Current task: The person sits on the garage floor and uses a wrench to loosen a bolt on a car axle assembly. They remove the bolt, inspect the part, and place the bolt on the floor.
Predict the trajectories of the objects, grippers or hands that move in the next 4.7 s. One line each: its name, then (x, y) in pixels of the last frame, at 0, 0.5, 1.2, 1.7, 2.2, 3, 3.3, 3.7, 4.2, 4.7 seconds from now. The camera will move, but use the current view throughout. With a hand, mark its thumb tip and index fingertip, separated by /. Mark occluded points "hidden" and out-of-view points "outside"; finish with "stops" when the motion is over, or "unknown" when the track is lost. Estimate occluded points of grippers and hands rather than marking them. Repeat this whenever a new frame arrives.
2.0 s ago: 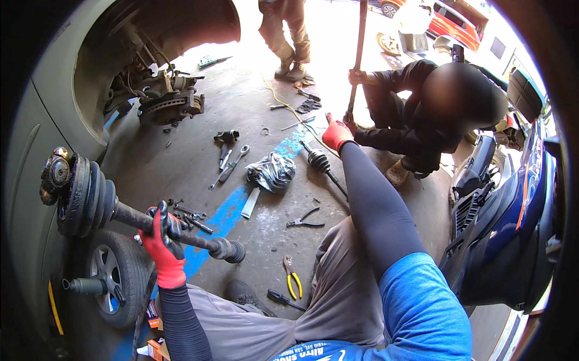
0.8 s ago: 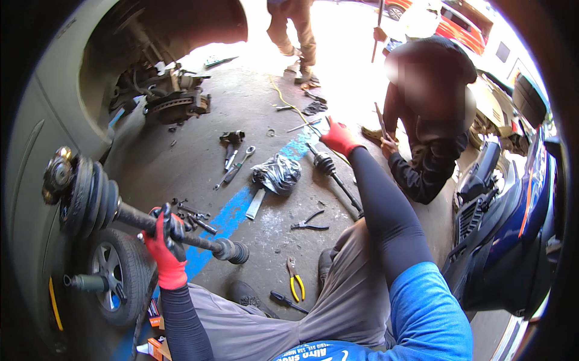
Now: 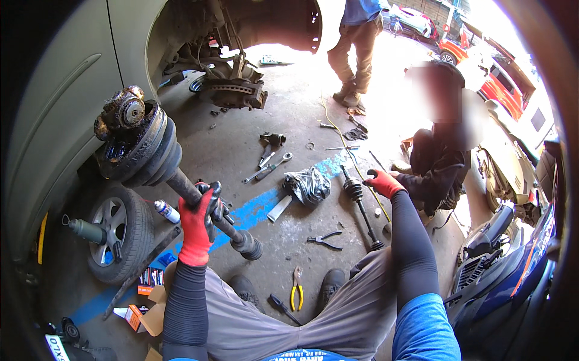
greasy tripod joint bearing: (122, 112) (122, 110) (116, 113) (112, 114) (103, 117) (116, 112) (121, 111) (115, 111) (108, 117) hidden
stained orange-brown rag: (356, 112) (356, 112) (356, 112) (356, 112) (356, 112) (356, 112) (356, 112) (356, 112) (391, 153) (313, 231)
left hand: (216, 187)/(211, 202) (216, 186)/(214, 200) (209, 188)/(214, 194) (210, 189)/(213, 201) (199, 187)/(204, 205) (209, 189)/(211, 197) (212, 189)/(209, 202) (205, 191)/(215, 190) (204, 187)/(203, 204) (206, 192)/(215, 190)
right hand: (365, 181)/(369, 176) (375, 166)/(384, 146) (374, 165)/(381, 145) (374, 163)/(382, 143) (369, 160)/(378, 140) (363, 181)/(364, 174) (363, 179)/(366, 171) (375, 155)/(383, 150) (386, 149)/(391, 153) (310, 222)/(311, 222)

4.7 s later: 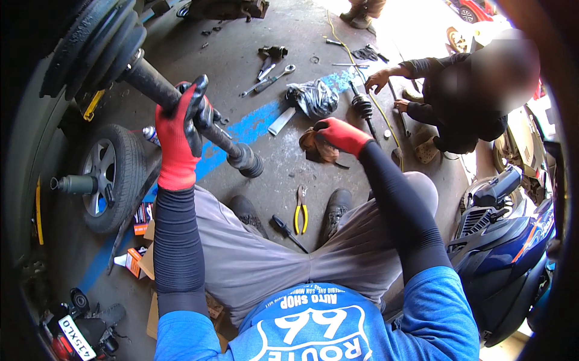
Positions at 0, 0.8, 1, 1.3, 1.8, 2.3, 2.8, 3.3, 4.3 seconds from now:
CV axle shaft with rubber boots: (185, 110) (167, 121) (167, 122) (172, 108) (232, 78) (260, 68) (243, 71) (238, 69) (238, 65)
stained orange-brown rag: (318, 147) (278, 196) (279, 194) (292, 98) outside outside outside outside outside
left hand: (197, 92)/(209, 89) (150, 89)/(161, 106) (148, 91)/(155, 117) (184, 93)/(185, 96) (254, 78)/(246, 96) (280, 71)/(269, 85) (288, 74)/(273, 89) (286, 75)/(272, 89) (282, 63)/(270, 78)
right hand: (318, 134)/(319, 135) (294, 186)/(306, 185) (292, 187)/(297, 184) (323, 100)/(319, 97) unknown

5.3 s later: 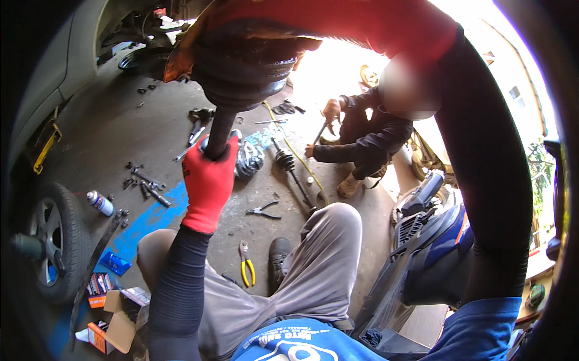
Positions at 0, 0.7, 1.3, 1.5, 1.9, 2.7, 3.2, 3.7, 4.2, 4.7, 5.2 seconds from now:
CV axle shaft with rubber boots: (217, 143) (231, 147) (236, 159) (234, 161) (220, 167) (260, 199) (161, 190) (104, 238) (90, 216) (81, 190) (46, 212)
greasy tripod joint bearing: hidden hidden hidden hidden hidden hidden hidden (332, 181) (264, 190) (236, 229) (204, 209)
stained orange-brown rag: (188, 52) (210, 61) (248, 53) (252, 51) (266, 29) (444, 148) (287, 175) (332, 178) (258, 184) (235, 226) (199, 210)
left hand: (237, 141)/(226, 151) (249, 149)/(234, 148) (255, 156)/(241, 163) (255, 156)/(242, 163) (176, 163)/(186, 170) (188, 182)/(208, 200) (70, 161)/(80, 185) (66, 230)/(66, 236) (69, 240)/(64, 241) (73, 225)/(65, 226) (66, 239)/(58, 246)
right hand: (246, 21)/(234, 57) (277, 31)/(257, 56) (275, 53)/(296, 48) (277, 58)/(292, 43) (269, 30)/(263, 37) (421, 161)/(428, 143) (289, 184)/(276, 174) (330, 174)/(319, 169) (272, 173)/(258, 178) (240, 215)/(231, 219) (205, 196)/(198, 204)

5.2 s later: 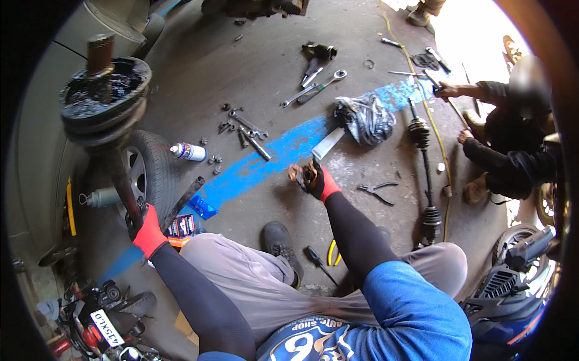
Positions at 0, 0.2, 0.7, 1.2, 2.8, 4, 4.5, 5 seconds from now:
CV axle shaft with rubber boots: (120, 180) (112, 184) (154, 127) (296, 87) (191, 158) (183, 194) (232, 185) (193, 174)
greasy tripod joint bearing: (308, 174) (290, 145) stops
stained orange-brown rag: (302, 174) (289, 147) stops
dark grey rag: hidden hidden hidden hidden hidden (364, 202) (292, 199) (249, 172)
left hand: (143, 202)/(135, 207) (143, 203)/(134, 210) (156, 175)/(166, 170) (308, 127)/(296, 126) (172, 155)/(185, 135) (214, 187)/(229, 160) (283, 189)/(270, 156) (233, 164)/(230, 151)
right hand: (313, 157)/(303, 163) (322, 158)/(305, 169) (340, 165)/(322, 151) (246, 146)/(274, 136) (415, 259)/(419, 259) (382, 183)/(369, 172) (354, 171)/(296, 180) (381, 142)/(290, 131)

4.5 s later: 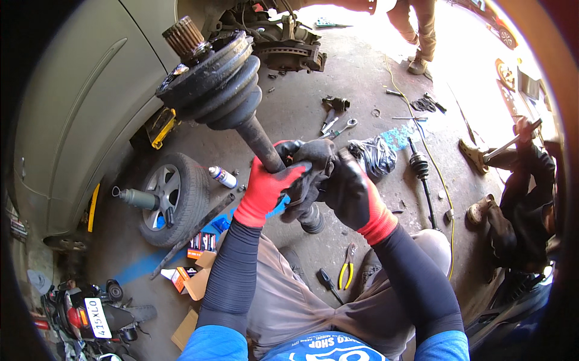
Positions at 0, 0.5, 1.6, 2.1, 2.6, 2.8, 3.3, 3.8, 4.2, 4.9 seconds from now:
CV axle shaft with rubber boots: (271, 162) (244, 158) (235, 166) (249, 169) (231, 180) (232, 185) (227, 190) (235, 195) (236, 185) (239, 185)
dark grey rag: (310, 173) (286, 162) (280, 163) (332, 148) hidden hidden hidden hidden hidden hidden
yellow-handled pliers: (346, 268) (346, 268) (346, 268) (346, 268) (346, 268) (348, 268) (374, 242) (406, 233) (391, 208) (418, 248)
black-handled snap ring pliers: (386, 216) (386, 216) (386, 216) (386, 216) (386, 216) (386, 216) (386, 216) (382, 216) (357, 197) (388, 233)
left hand: (304, 168)/(298, 147) (272, 156)/(271, 148) (256, 166)/(254, 155) (244, 152)/(265, 141) (212, 154)/(240, 148) (204, 158)/(229, 149) (190, 155)/(209, 149) (192, 167)/(216, 159) (207, 165)/(232, 152) (220, 156)/(242, 155)
right hand: (347, 149)/(313, 158) (364, 135)/(311, 138) (287, 206)/(301, 155) (327, 156)/(330, 146) (368, 239)/(372, 235) (347, 251)/(360, 249) (376, 223)/(386, 218) (391, 227)/(391, 226) (364, 202)/(367, 205) (396, 236)/(398, 236)

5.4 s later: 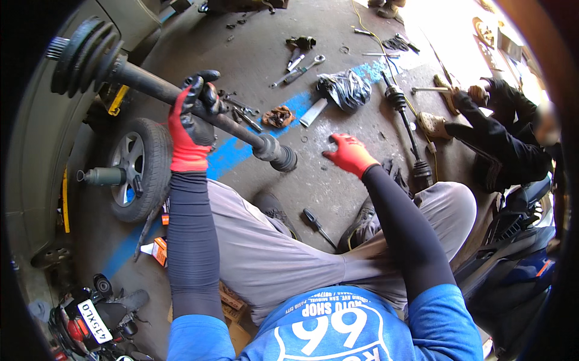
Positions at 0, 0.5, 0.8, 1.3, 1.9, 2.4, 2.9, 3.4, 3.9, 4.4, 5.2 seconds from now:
CV axle shaft with rubber boots: (194, 106) (171, 139) (171, 169) (161, 171) (165, 169) (164, 169) (163, 169) (167, 155) (188, 126) (192, 124) (184, 133)
left hand: (190, 80)/(213, 73) (136, 115)/(144, 117) (123, 155)/(128, 152) (120, 155)/(126, 153) (129, 150)/(132, 154) (131, 152)/(132, 157) (136, 157)/(130, 161) (124, 134)/(131, 137) (152, 104)/(164, 117) (150, 98)/(161, 112) (146, 107)/(152, 124)
right hand: (327, 156)/(334, 141) (363, 110)/(370, 92) (359, 123)/(362, 97) (350, 128)/(351, 104) (347, 135)/(348, 111) (346, 134)/(347, 110) (345, 138)/(346, 115) (348, 143)/(348, 122) (347, 148)/(348, 129) (344, 150)/(346, 133) (344, 150)/(347, 134)

